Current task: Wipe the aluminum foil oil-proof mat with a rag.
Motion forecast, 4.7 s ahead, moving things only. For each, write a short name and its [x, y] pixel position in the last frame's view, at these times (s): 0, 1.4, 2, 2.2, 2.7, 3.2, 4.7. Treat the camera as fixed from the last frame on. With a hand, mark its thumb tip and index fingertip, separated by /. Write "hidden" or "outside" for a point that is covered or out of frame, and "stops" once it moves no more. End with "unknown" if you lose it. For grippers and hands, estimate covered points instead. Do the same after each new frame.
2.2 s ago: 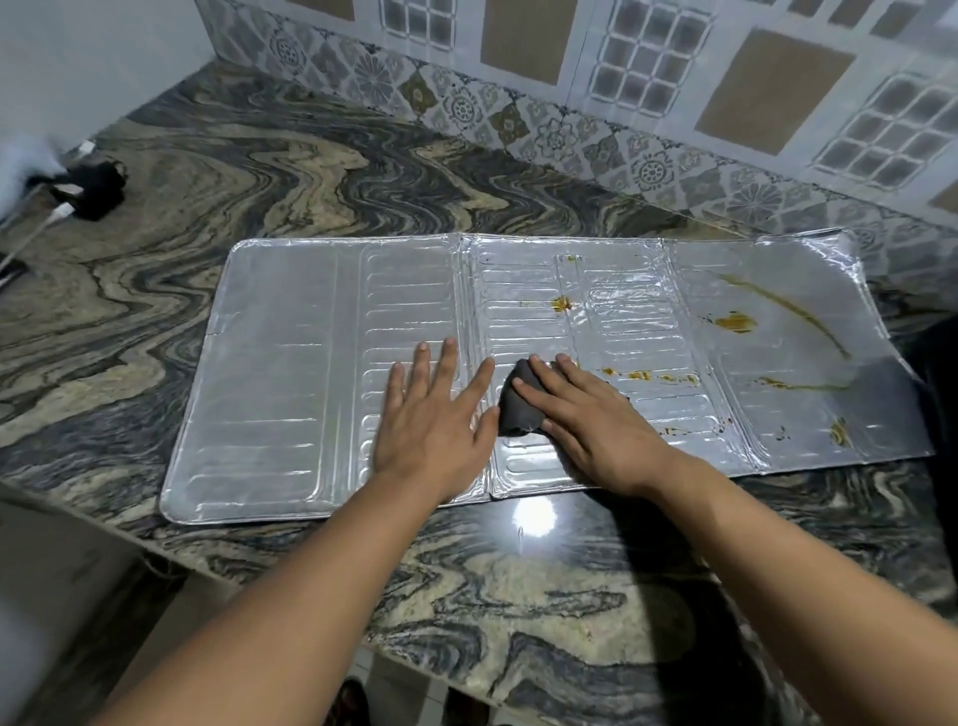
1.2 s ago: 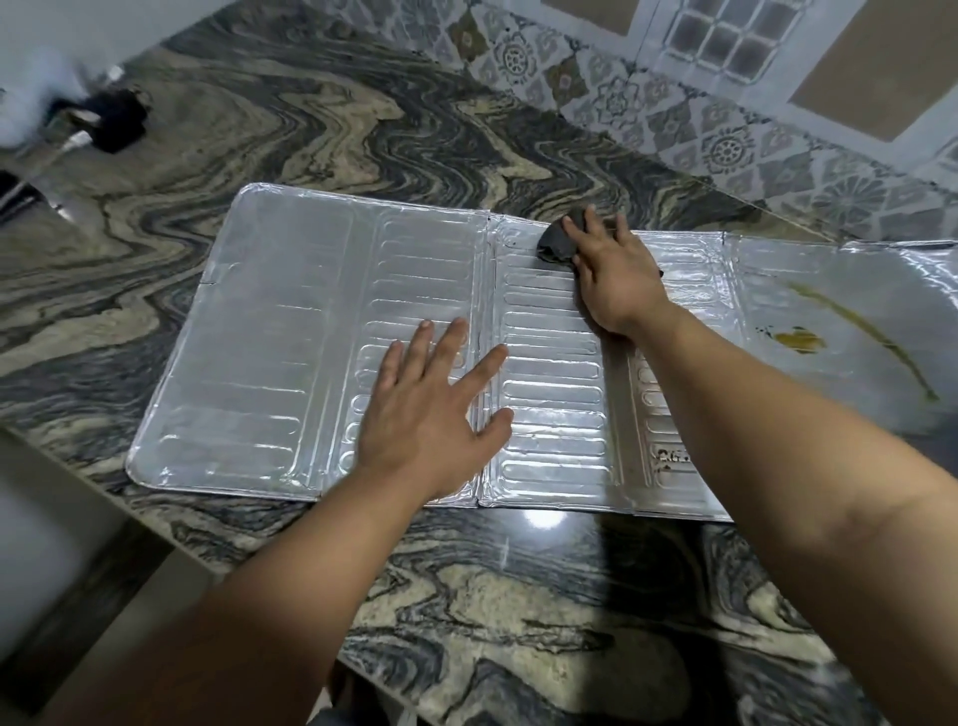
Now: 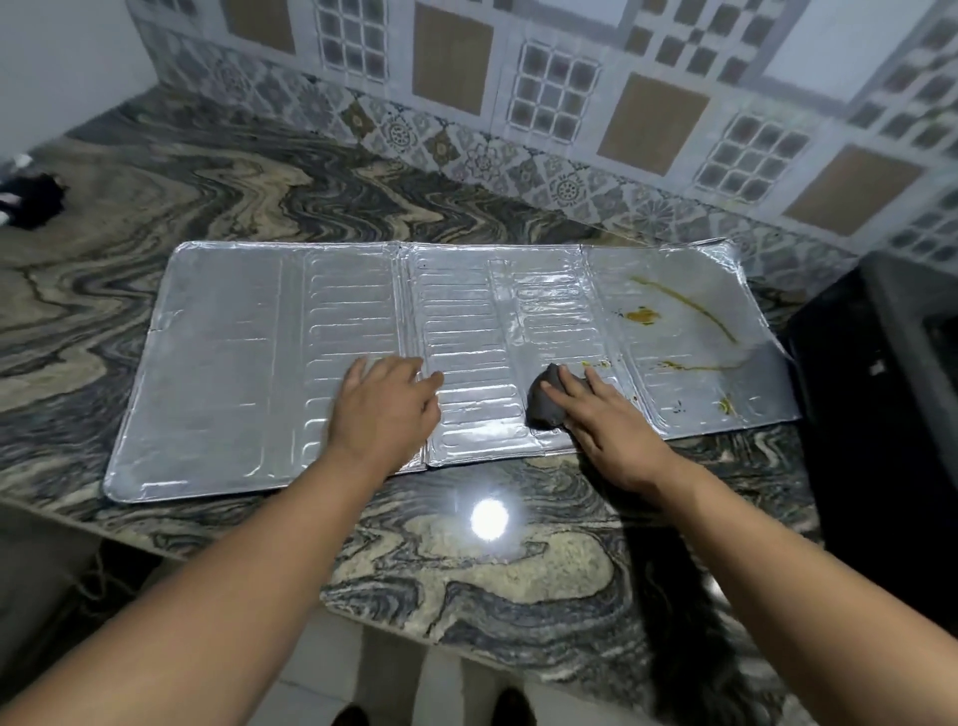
dark gray rag: [551, 398] [528, 276] [579, 316] [596, 346] [640, 402] [645, 407] [652, 287]
left hand: [430, 399]/[437, 378] [561, 393]/[508, 343] [563, 395]/[508, 346] [561, 394]/[508, 347] [563, 396]/[507, 350] [616, 376]/[589, 335] [636, 380]/[604, 335]
right hand: [568, 418]/[548, 384] [546, 281]/[523, 260] [594, 328]/[574, 302] [611, 362]/[591, 332] [653, 420]/[634, 384] [660, 421]/[637, 386] [654, 302]/[650, 274]

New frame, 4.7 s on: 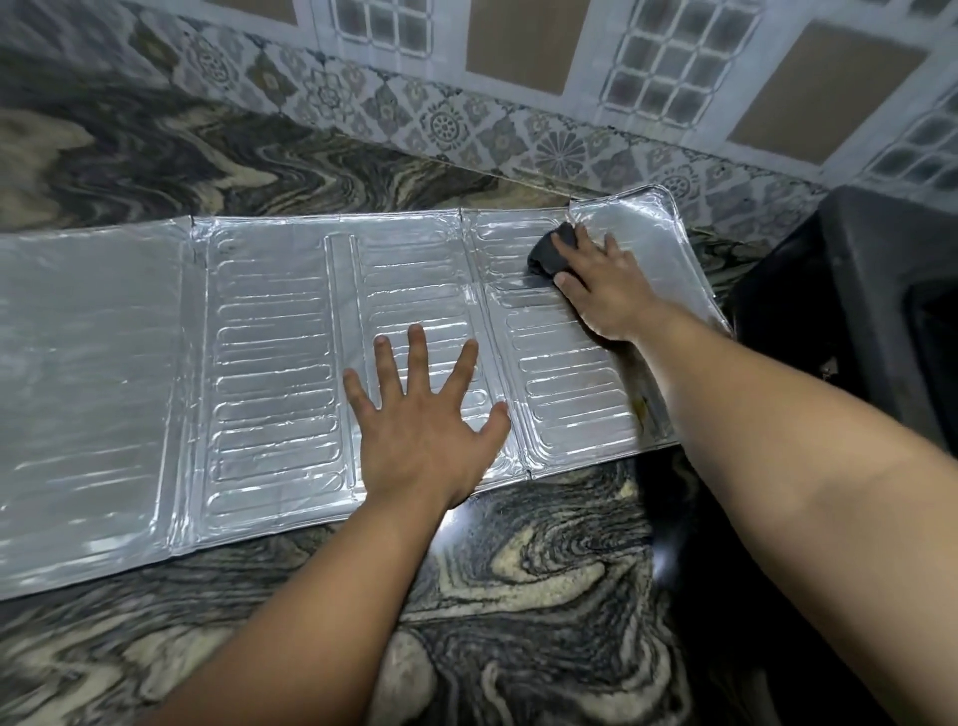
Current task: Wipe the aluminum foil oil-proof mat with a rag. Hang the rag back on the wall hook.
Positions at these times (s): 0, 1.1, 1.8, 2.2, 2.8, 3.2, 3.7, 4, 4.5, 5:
dark gray rag: [557, 253] [611, 418] [640, 395] [643, 319] [607, 241] [624, 278] [645, 398] [639, 418] [639, 425] [752, 427]
left hand: [503, 397]/[468, 333] [543, 396]/[515, 326] [554, 392]/[532, 327] [556, 390]/[536, 322] [554, 385]/[537, 316] [556, 388]/[535, 322] [558, 396]/[539, 328] [569, 413]/[553, 398] [580, 395]/[579, 361] [698, 367]/[724, 367]
right hand: [559, 275]/[557, 235] [641, 457]/[610, 381] [611, 367]/[681, 352] [611, 300]/[660, 271] [577, 213]/[623, 197] [589, 264]/[626, 234] [609, 379]/[649, 341] [647, 409]/[651, 361] [659, 408]/[663, 388] [765, 396]/[773, 355]

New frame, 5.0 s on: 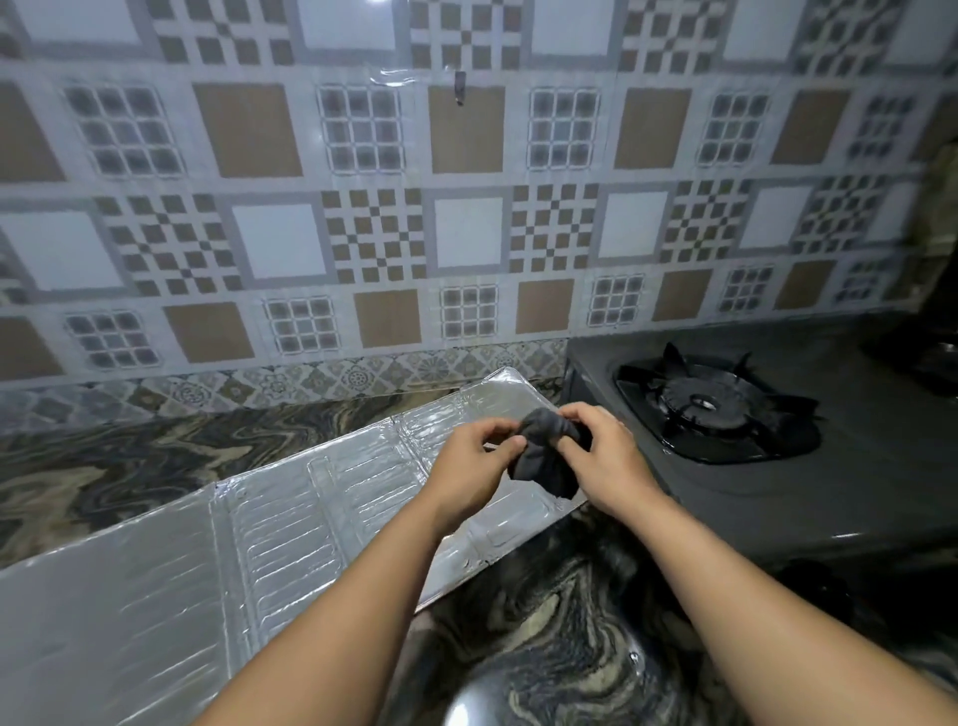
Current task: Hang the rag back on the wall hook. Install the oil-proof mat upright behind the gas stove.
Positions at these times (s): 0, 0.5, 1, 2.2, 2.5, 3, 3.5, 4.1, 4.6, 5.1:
dark gray rag: [545, 449] [593, 431] [669, 420] [482, 113] [474, 119] [467, 133] stops
left hand: [520, 437]/[530, 433] [588, 417]/[600, 411] [616, 398]/[630, 383] [438, 89]/[462, 55] [430, 97]/[450, 70] [433, 142]/[448, 97] [425, 182]/[415, 135] [309, 438]/[282, 384] [172, 569]/[160, 521] [218, 514]/[208, 478]
right hand: [556, 439]/[548, 421] [606, 403]/[602, 405] [704, 389]/[709, 366] [497, 72]/[522, 69] [487, 82]/[500, 75] [495, 151]/[484, 107] [528, 185]/[526, 149] [476, 391]/[466, 349] [364, 478]/[364, 436] [361, 445]/[358, 413]

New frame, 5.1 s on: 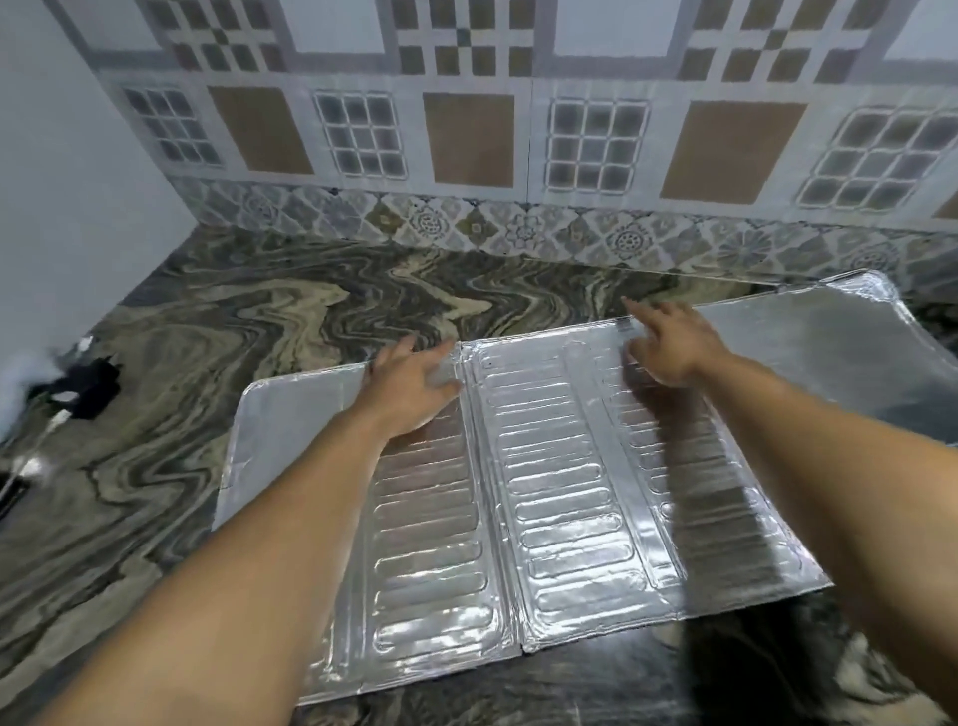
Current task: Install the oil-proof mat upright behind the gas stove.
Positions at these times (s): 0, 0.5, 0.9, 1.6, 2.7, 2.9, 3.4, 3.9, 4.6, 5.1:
aluminum foil oil-proof mat: [611, 457] [610, 455] [567, 418] [482, 412] hidden hidden hidden hidden outside outside
left hand: [462, 382]/[450, 336] [457, 335]/[462, 318] [395, 284]/[398, 274] [265, 257]/[295, 230] outside unknown
right hand: [627, 341]/[628, 295] [623, 325]/[616, 291] [614, 265]/[607, 235] [692, 220]/[656, 186] outside unknown

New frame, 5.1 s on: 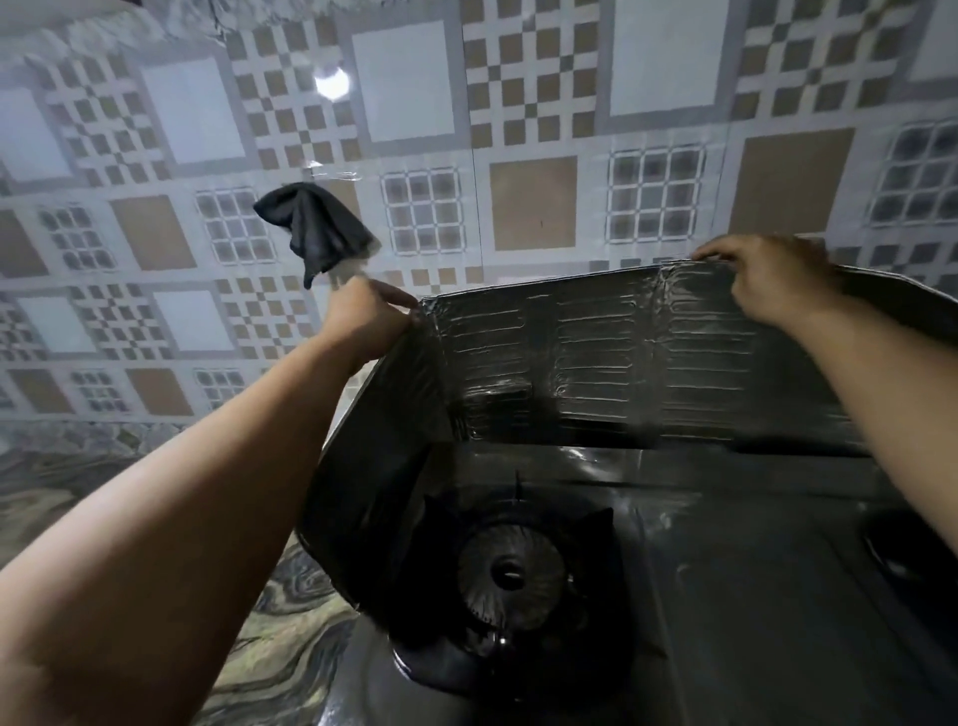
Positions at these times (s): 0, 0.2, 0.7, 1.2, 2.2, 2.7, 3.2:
aluminum foil oil-proof mat: [542, 368] [542, 372] [516, 369] [527, 367] [512, 393] stops
left hand: [420, 322]/[418, 308] [417, 336]/[422, 303] [394, 319]/[394, 310] [404, 303]/[405, 303] [396, 359]/[392, 342] [394, 375]/[396, 354] [403, 382]/[404, 353]
right hand: [740, 273]/[690, 258] [753, 285]/[699, 264] [714, 281]/[663, 265] [724, 301]/[677, 279] [678, 319]/[638, 303] [692, 328]/[663, 301] [665, 334]/[661, 305]

